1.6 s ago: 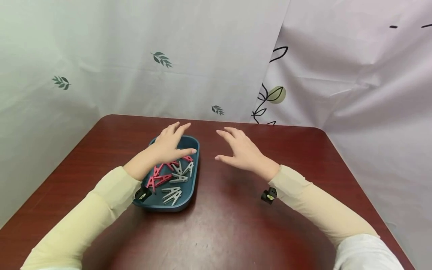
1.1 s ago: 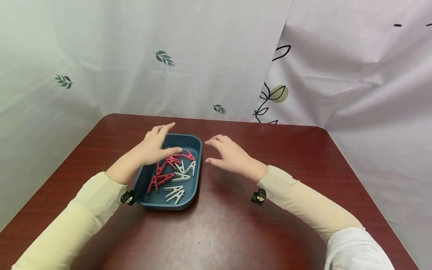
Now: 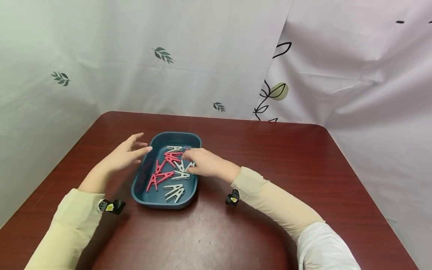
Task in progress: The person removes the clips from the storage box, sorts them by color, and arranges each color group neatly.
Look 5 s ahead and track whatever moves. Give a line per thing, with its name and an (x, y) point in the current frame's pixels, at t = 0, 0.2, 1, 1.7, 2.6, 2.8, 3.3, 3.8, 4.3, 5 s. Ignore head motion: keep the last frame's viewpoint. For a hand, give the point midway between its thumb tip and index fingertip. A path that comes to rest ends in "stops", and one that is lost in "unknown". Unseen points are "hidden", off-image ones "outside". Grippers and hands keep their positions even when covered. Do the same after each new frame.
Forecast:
white clothespin: (181, 175) (181, 175) hidden hidden (174, 167) (174, 164) (180, 157) (192, 145) (204, 138) (219, 133)
left hand: (141, 141) (141, 143) (143, 152) stops
right hand: (179, 166) (175, 168) (169, 177) (169, 176) (166, 168) (165, 165) (171, 158) (187, 147) (198, 138) (213, 132)

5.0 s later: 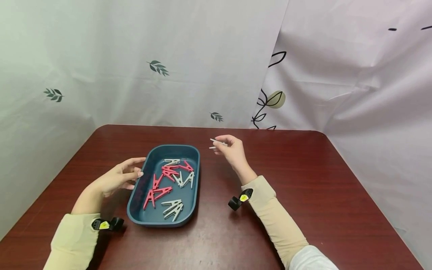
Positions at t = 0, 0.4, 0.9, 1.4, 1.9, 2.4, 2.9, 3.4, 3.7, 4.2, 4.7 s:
white clothespin: (217, 144) (216, 149) (215, 159) (214, 164) (213, 163) (212, 167) stops
right hand: (211, 142) (211, 149) (210, 159) (208, 166) (207, 162) (207, 158) (203, 155) (191, 160) (185, 166) (182, 177) (184, 178)

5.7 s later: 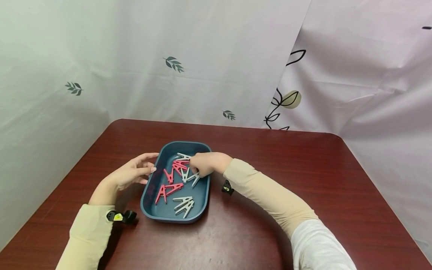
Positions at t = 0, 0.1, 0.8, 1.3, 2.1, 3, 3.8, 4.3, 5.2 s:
white clothespin: (194, 178) (194, 178) (191, 173) (192, 166) (204, 158) (229, 158) (238, 164) stops
right hand: (197, 173) (196, 174) (185, 174) (186, 161) (201, 152) (228, 152) (235, 159) (235, 158) (233, 152)

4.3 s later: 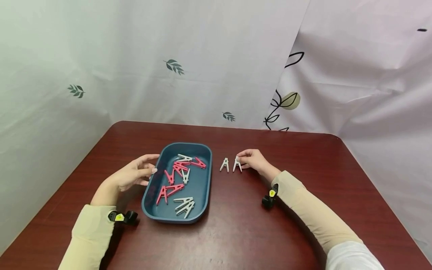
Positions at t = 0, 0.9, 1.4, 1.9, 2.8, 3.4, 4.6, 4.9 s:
right hand: (235, 159) (232, 153) (207, 165) (187, 185) (185, 203) (186, 206) (181, 206) (178, 203)

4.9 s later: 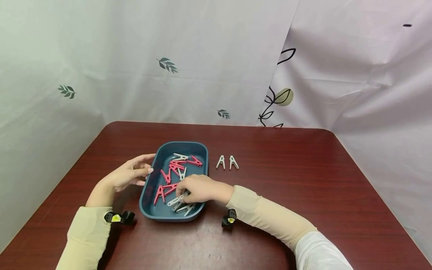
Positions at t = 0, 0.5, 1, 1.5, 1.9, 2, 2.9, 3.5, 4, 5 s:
white clothespin: (177, 201) (179, 188) (182, 181) (188, 174) (198, 168) (200, 167) (226, 155) (242, 154) (245, 159) (245, 161)
right hand: (175, 202) (177, 190) (178, 181) (183, 172) (194, 163) (195, 162) (223, 150) (239, 151) (243, 156) (242, 149)

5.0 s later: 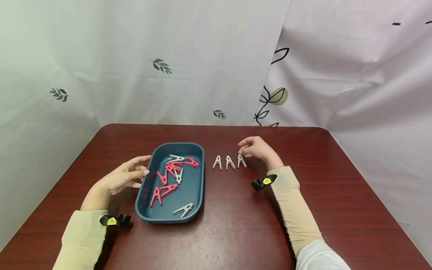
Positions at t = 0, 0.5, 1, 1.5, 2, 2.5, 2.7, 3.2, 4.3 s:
white clothespin: (184, 209) (184, 209) (184, 209) (184, 209) (183, 209) (181, 210) (178, 208) (178, 204) (198, 177)
right hand: (238, 149) (220, 149) (192, 173) (177, 201) (181, 212) (180, 214) (178, 211) (171, 212) (191, 174)

